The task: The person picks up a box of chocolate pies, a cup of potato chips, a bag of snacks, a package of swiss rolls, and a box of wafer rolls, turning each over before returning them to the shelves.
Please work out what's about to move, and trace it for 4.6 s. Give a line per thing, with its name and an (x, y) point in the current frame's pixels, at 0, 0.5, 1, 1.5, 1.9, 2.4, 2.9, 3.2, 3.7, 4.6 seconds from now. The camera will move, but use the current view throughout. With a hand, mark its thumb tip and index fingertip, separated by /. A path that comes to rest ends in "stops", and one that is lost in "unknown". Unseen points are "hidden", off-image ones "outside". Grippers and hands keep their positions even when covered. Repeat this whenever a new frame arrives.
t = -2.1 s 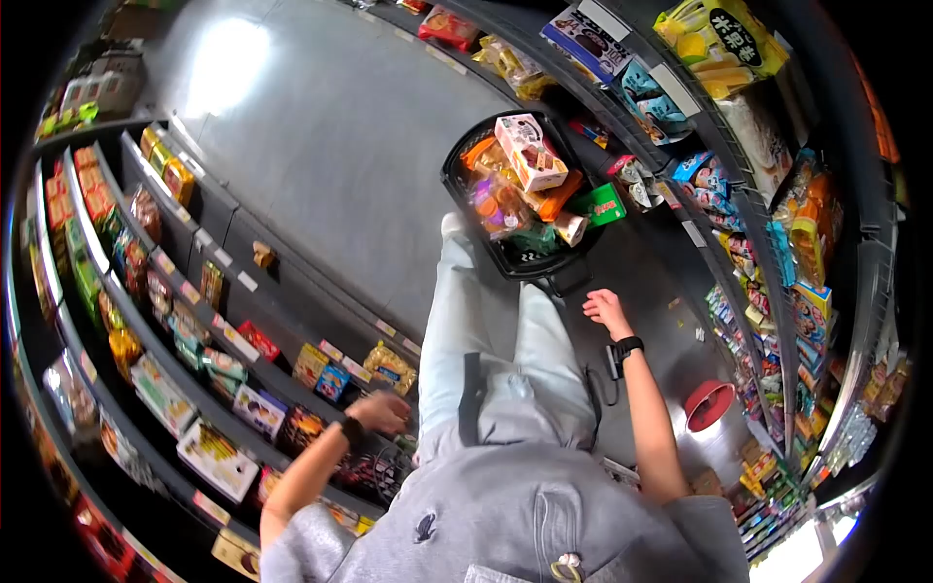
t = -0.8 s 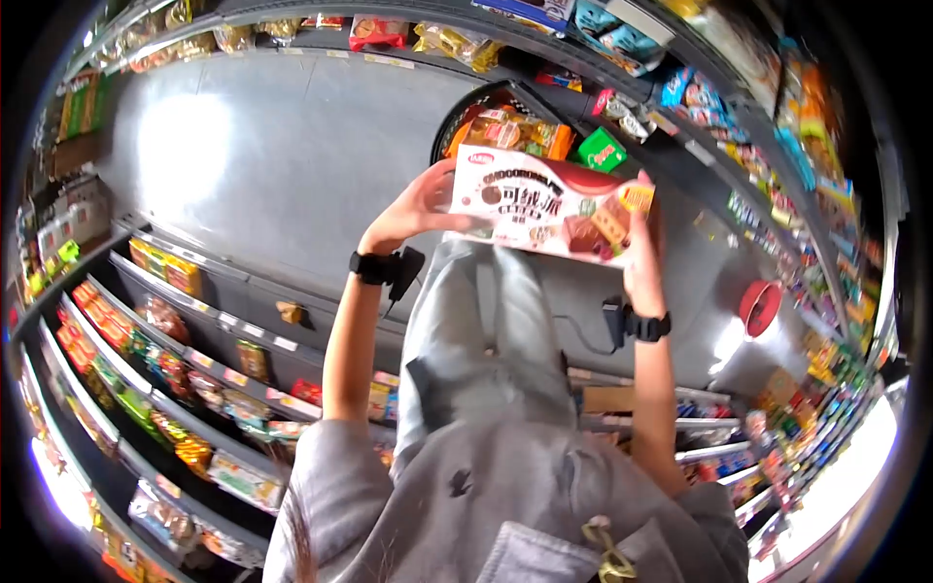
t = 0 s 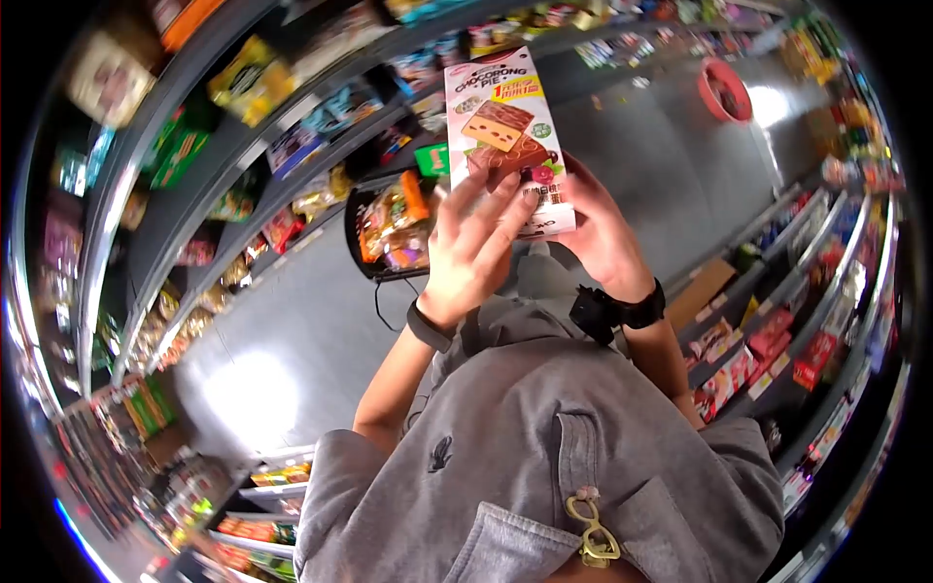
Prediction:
white and brown chocolate pie box: (506, 138) (720, 112) (757, 70) (815, 79) (838, 76) hidden hidden hidden hidden hidden
left hand: (497, 226)/(531, 195) (699, 179)/(670, 122) (724, 65)/(745, 50) (794, 61)/(796, 32) (822, 50)/(820, 49) unknown
right hand: (584, 173)/(543, 145) (740, 193)/(725, 142) (740, 88)/(734, 79) (835, 126)/(830, 119) (856, 109)/(852, 101) unknown

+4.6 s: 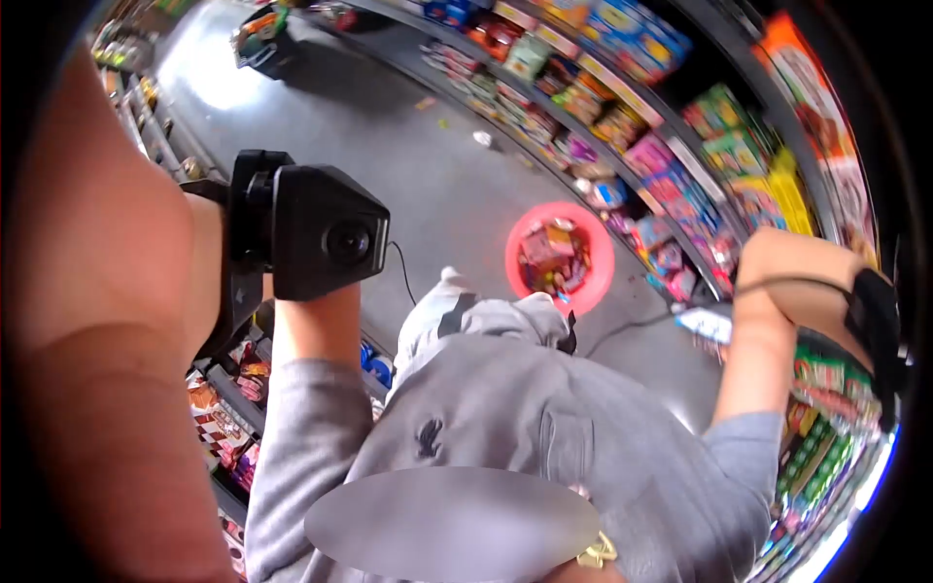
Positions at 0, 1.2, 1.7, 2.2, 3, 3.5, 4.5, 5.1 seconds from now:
cream potato chip cup with blue logo: hidden (264, 34) (264, 34) (270, 36) (213, 2) outside outside outside

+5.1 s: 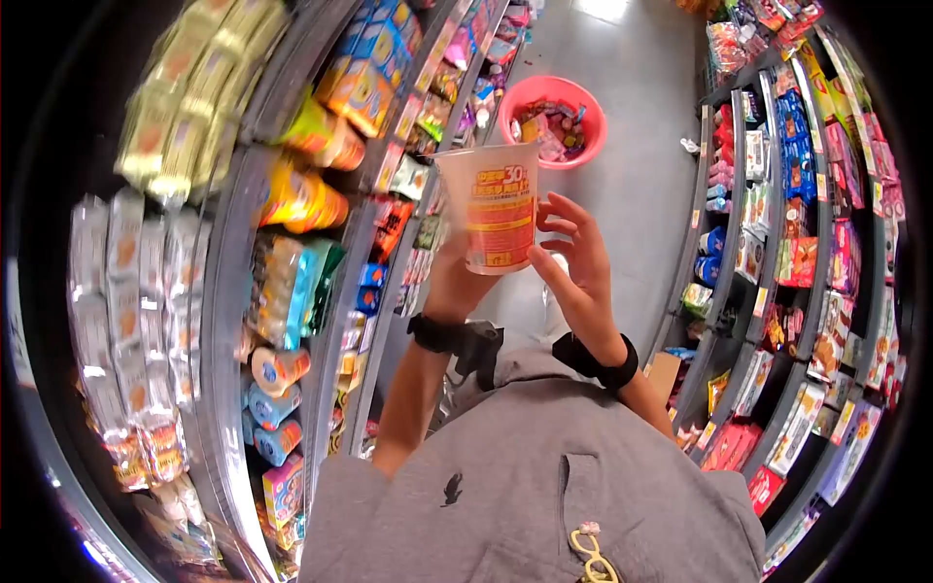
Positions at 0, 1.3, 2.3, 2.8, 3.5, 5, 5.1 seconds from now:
cream potato chip cup with blue logo: (493, 207) outside (447, 133) (305, 358) (264, 397) hidden hidden
left hand: (466, 223)/(516, 191) outside (494, 138)/(428, 151) (340, 361)/(289, 385) (272, 397)/(250, 411) (423, 548)/(430, 545) (419, 539)/(426, 537)
right hand: (533, 254)/(552, 202) outside (469, 118)/(434, 132) (338, 363)/(297, 345) (262, 380)/(263, 372) (416, 544)/(401, 536) (420, 537)/(403, 533)

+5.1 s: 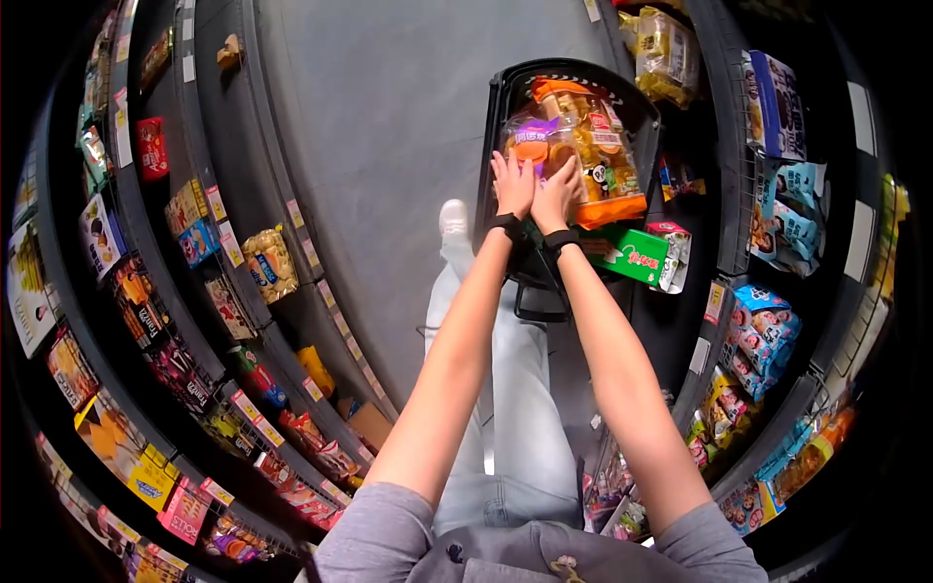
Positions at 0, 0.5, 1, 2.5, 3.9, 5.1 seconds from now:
clear and purple bag of round biscuits: (536, 147) (540, 215) hidden hidden hidden hidden
left hand: (531, 161)/(508, 147) (533, 252)/(542, 244) outside/(612, 525) outside unknown
right hand: (533, 172)/(576, 157) (540, 229)/(565, 215) outside/(714, 551) outside unknown

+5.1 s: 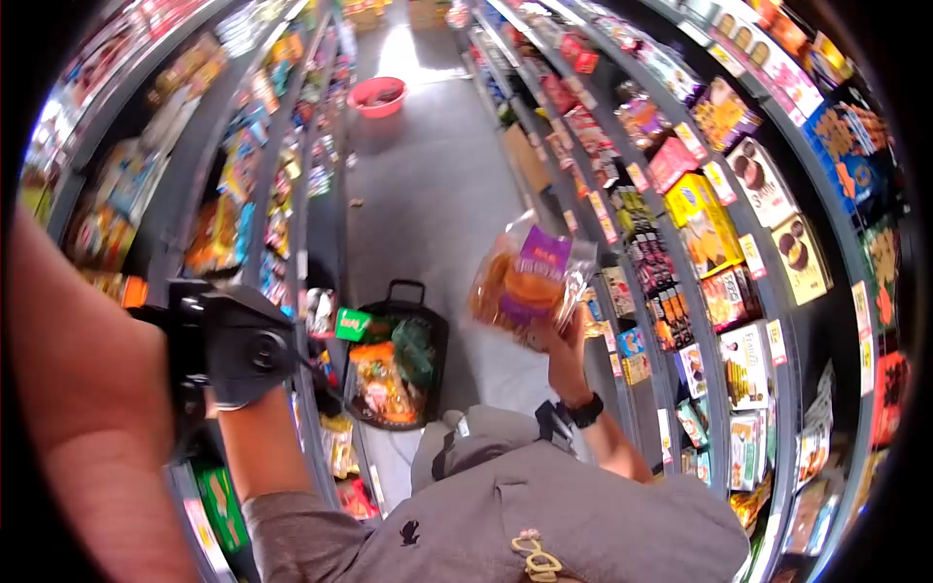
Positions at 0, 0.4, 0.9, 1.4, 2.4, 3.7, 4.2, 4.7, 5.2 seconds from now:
clear and purple bag of round biscuits: (531, 283) (601, 160) (602, 107) (569, 61) (603, 53) (569, 17) hidden hidden hidden
right hand: (542, 324)/(555, 298) (580, 268)/(602, 256) (605, 179)/(624, 177) (581, 107)/(593, 110) (617, 96)/(625, 99) (463, 194)/(466, 198) (465, 285)/(466, 290) (410, 329)/(409, 331) (378, 351)/(384, 345)

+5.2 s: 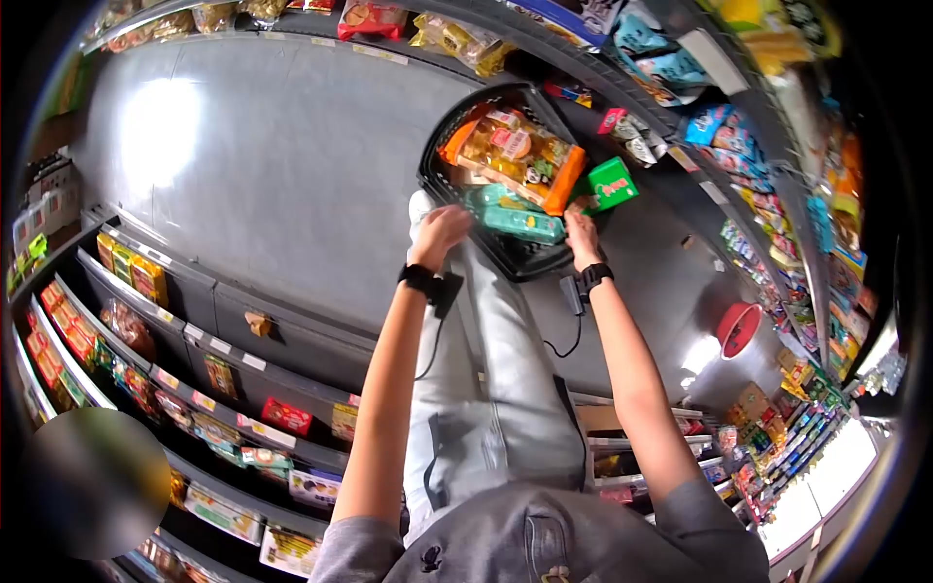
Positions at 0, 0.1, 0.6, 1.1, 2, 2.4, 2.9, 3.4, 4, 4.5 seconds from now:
orange bag of soft bread with panda logo: (513, 157) (513, 156) (512, 161) (483, 179) (545, 217) (337, 315) (107, 204) (62, 156) hidden hidden
left hand: (451, 209)/(458, 209) (457, 176)/(462, 180) (496, 156)/(489, 155) (432, 196)/(430, 146) (477, 517)/(450, 560) (289, 574)/(197, 571) (105, 434)/(97, 392) unknown
right hand: (565, 210)/(565, 221) (568, 183)/(573, 191) (544, 173)/(553, 172) (637, 284)/(622, 210) outside/(575, 521) outside/(368, 518) (129, 451)/(97, 380) unknown

